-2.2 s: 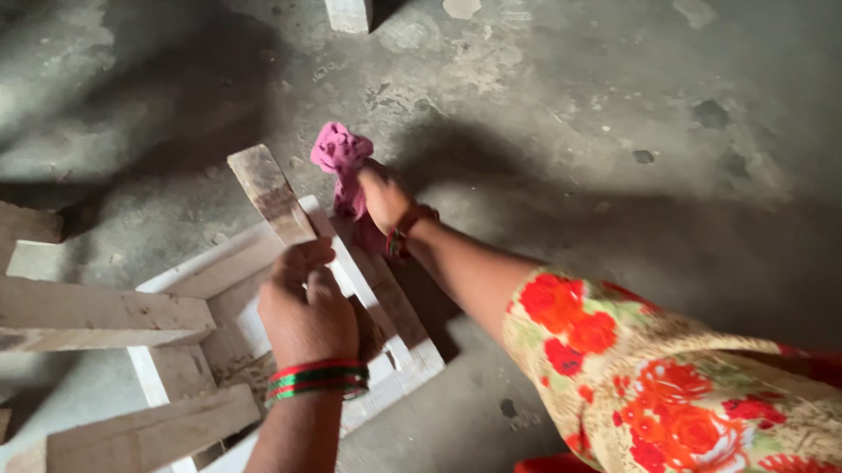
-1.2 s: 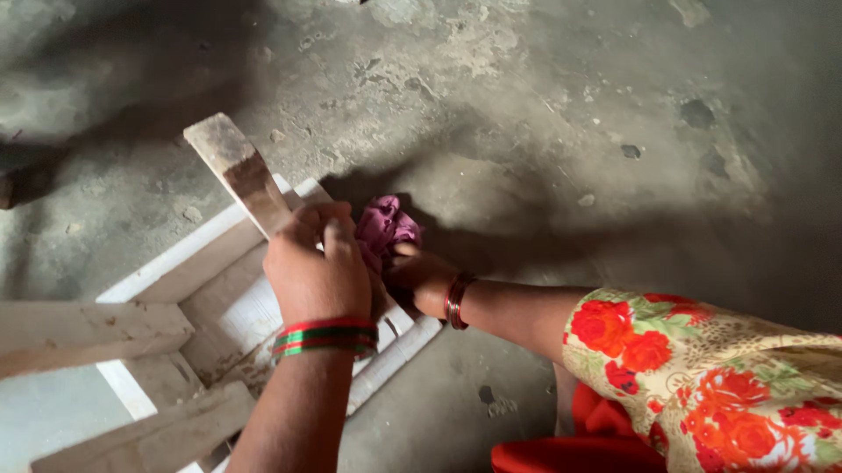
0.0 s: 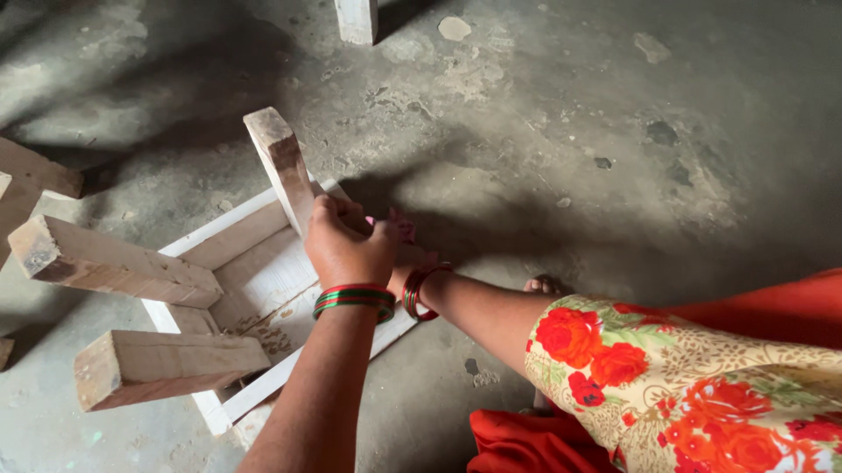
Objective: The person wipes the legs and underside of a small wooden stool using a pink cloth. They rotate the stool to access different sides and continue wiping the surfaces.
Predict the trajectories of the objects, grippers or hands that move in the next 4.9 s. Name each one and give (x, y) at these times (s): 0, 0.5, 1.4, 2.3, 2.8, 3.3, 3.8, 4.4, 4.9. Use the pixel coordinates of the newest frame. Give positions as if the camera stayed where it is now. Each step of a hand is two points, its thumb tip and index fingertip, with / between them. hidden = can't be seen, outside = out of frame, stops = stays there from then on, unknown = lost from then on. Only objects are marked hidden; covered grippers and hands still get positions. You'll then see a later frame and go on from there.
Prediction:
small white wooden stool: (263, 289) (249, 262) (240, 266) (236, 269) (238, 267) (237, 265) (239, 266) (235, 272) (238, 265)
pink cloth: (399, 229) (362, 338) (365, 212) (400, 244) (400, 247) (348, 219) (348, 228) hidden hidden
left hand: (377, 220)/(352, 212) (317, 322)/(312, 291) (323, 320)/(292, 299) (317, 304)/(287, 295) (313, 297)/(284, 292) (311, 297)/(283, 290) (312, 298)/(286, 292) (318, 358)/(311, 337) (263, 345)/(267, 328)
right hand: (367, 259)/(364, 266) (319, 319)/(322, 325) (354, 227)/(357, 225) (339, 252)/(343, 224) (345, 240)/(345, 218) (342, 238)/(349, 223) (344, 251)/(341, 220) (320, 261)/(315, 218) (309, 266)/(321, 233)

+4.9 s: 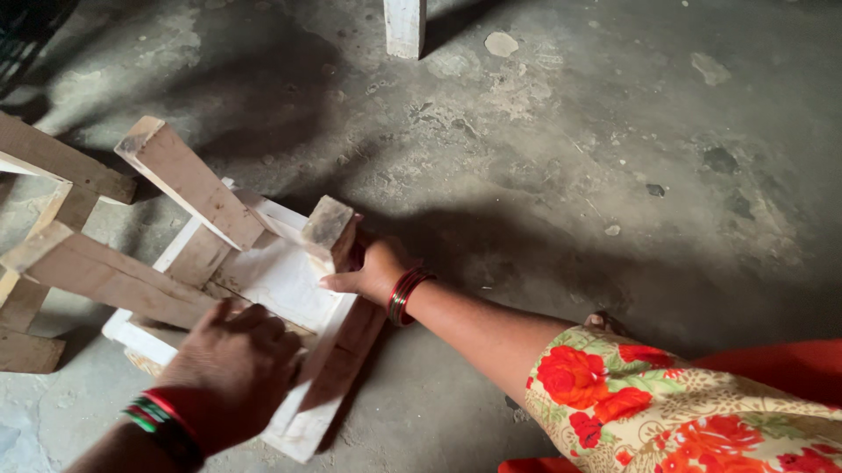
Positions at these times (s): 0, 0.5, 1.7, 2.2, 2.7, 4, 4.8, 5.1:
small white wooden stool: (257, 289) (221, 314) (234, 296) (230, 301) (223, 297) (229, 299) (213, 302) (208, 306)
pink cloth: hidden (351, 251) (346, 242) (271, 186) (318, 234) (281, 212) (367, 253) (291, 230)
left hand: (277, 373)/(283, 354) (188, 399)/(183, 385) (235, 397)/(232, 380) (237, 399)/(237, 395) (240, 400)/(237, 377) (242, 401)/(242, 390) (214, 368)/(210, 360) (210, 371)/(209, 361)
right hand: (329, 288)/(342, 253) (351, 243)/(349, 243) (359, 273)/(363, 269) (282, 198)/(265, 177) (351, 258)/(337, 238) (317, 233)/(303, 217) (365, 239)/(356, 233) (328, 262)/(327, 254)

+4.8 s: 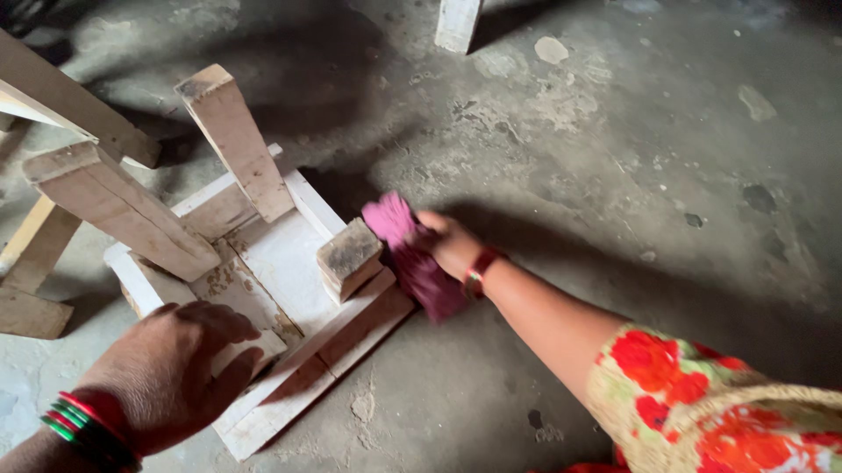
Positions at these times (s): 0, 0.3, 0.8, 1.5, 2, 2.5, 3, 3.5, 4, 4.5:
pink cloth: (408, 250) (333, 216) (386, 263) (365, 316) (310, 335) (303, 332) (353, 303) (310, 317) (465, 237) (391, 282)
left hand: (253, 358)/(246, 347) (251, 361)/(246, 349) (246, 358)/(239, 345) (248, 360)/(242, 344) (249, 357)/(247, 335) (250, 355)/(245, 335) (257, 357)/(250, 332) (258, 360)/(254, 329) (255, 363)/(251, 338) (263, 364)/(253, 338)
right hand: (409, 236)/(398, 228) (367, 254)/(365, 245) (386, 294)/(382, 272) (320, 362)/(316, 356) (338, 355)/(326, 359) (306, 367)/(285, 358) (353, 342)/(336, 330) (319, 353)/(320, 348) (465, 242)/(471, 221) (384, 256)/(380, 261)

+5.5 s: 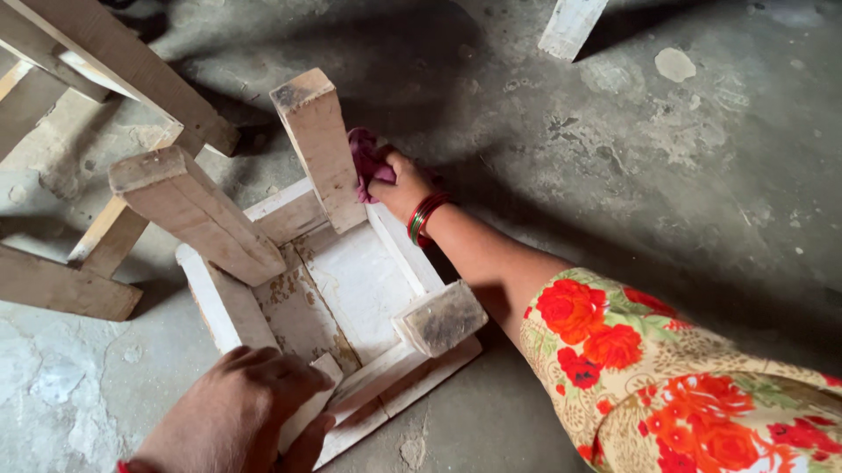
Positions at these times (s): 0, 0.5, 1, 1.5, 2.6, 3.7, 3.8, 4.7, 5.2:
small white wooden stool: (322, 302) (298, 337) (291, 356) (271, 368) (250, 348) (256, 326) (259, 333) (279, 317) (254, 344)
pink cloth: (370, 163) (388, 225) (422, 237) (393, 258) (382, 195) (398, 342) (391, 296) (395, 257) (422, 364)
left hand: (317, 425)/(320, 395) (308, 429)/(307, 396) (290, 413)/(271, 420) (200, 419)/(192, 392) (143, 390)/(136, 398) (142, 383)/(138, 378) (144, 389)/(140, 384) (153, 379)/(152, 380) (138, 383)/(132, 396)
right hand: (368, 187)/(368, 164) (398, 258)/(399, 238) (426, 263)/(426, 248) (388, 282)/(396, 275) (375, 181)/(381, 195) (408, 324)/(400, 306) (404, 265)/(399, 248) (401, 297)/(399, 281) (409, 324)/(409, 311)

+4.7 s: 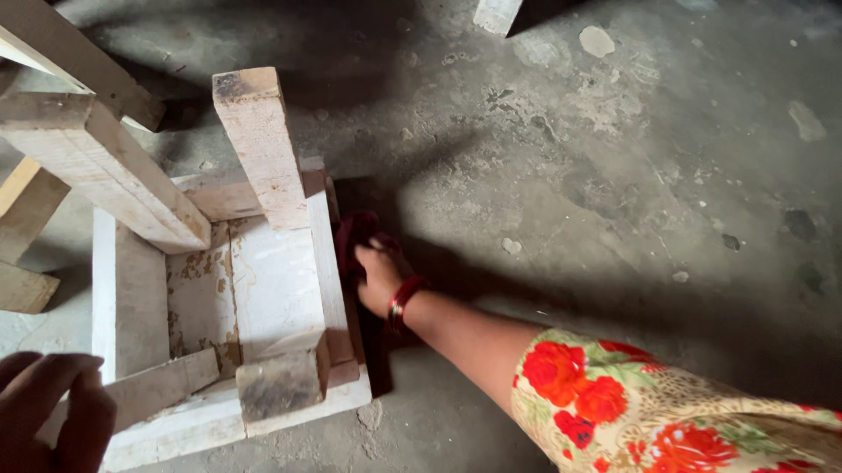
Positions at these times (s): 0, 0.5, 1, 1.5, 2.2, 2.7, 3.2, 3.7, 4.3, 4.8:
small white wooden stool: (234, 302) (208, 325) (207, 306) (192, 338) (204, 329) (193, 339) (187, 343) (203, 354) (248, 336) (292, 271)
pink cloth: (354, 239) (386, 340) (307, 195) (301, 270) (303, 205) (318, 269) (312, 197) (324, 246) (343, 299) (367, 136)
left hand: (91, 373)/(89, 375) (75, 372)/(68, 387) (89, 366)/(78, 376) (82, 371)/(66, 385) (80, 372)/(66, 389) (98, 372)/(79, 386) (90, 386)/(81, 385) (82, 379)/(71, 385) (58, 376)/(69, 363) (240, 249)/(176, 205)
right hand: (362, 279)/(359, 263) (372, 302)/(371, 290) (301, 201)/(310, 164) (308, 299)/(309, 273) (296, 229)/(300, 198) (311, 299)/(314, 278) (303, 216)/(315, 188) (325, 275)/(313, 243) (336, 297)/(338, 271) (370, 145)/(360, 130)

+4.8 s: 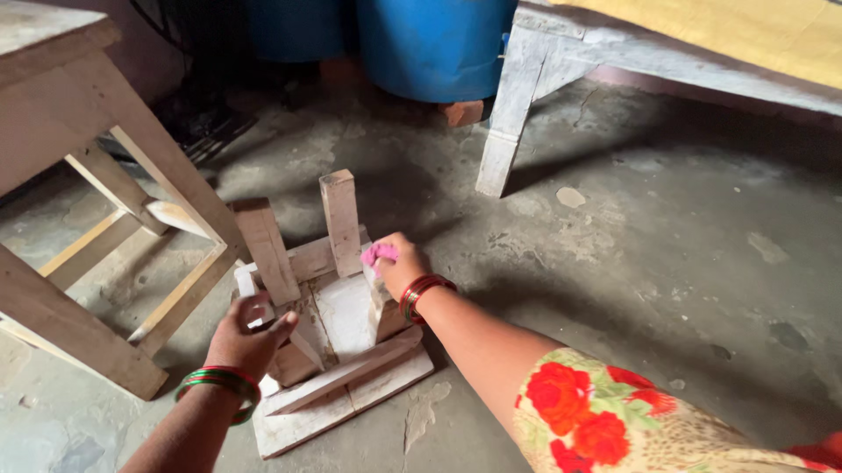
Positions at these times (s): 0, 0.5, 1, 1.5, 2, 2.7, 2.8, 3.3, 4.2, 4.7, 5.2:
small white wooden stool: (325, 335) (328, 344) (326, 311) (318, 312) (329, 304) (322, 294) (325, 288) (314, 287) (302, 293) (303, 286) (311, 296)
pink cloth: (379, 255) (328, 272) (326, 328) (334, 332) (341, 336) (320, 331) (304, 307) (319, 310) hidden hidden hidden
left hand: (298, 314)/(267, 292) (284, 363)/(283, 329) (296, 368)/(280, 357) (305, 364)/(275, 357) (299, 331)/(294, 329) (302, 318)/(297, 321) stops
right hand: (381, 260)/(375, 252) (329, 266)/(315, 260) (332, 373)/(321, 351) (326, 372)/(331, 371) (353, 390)/(340, 381) (318, 334)/(316, 329) (306, 313)/(312, 303) (307, 352)/(309, 341) (318, 368)/(318, 363) (307, 355)/(304, 341) (308, 352)/(317, 343)

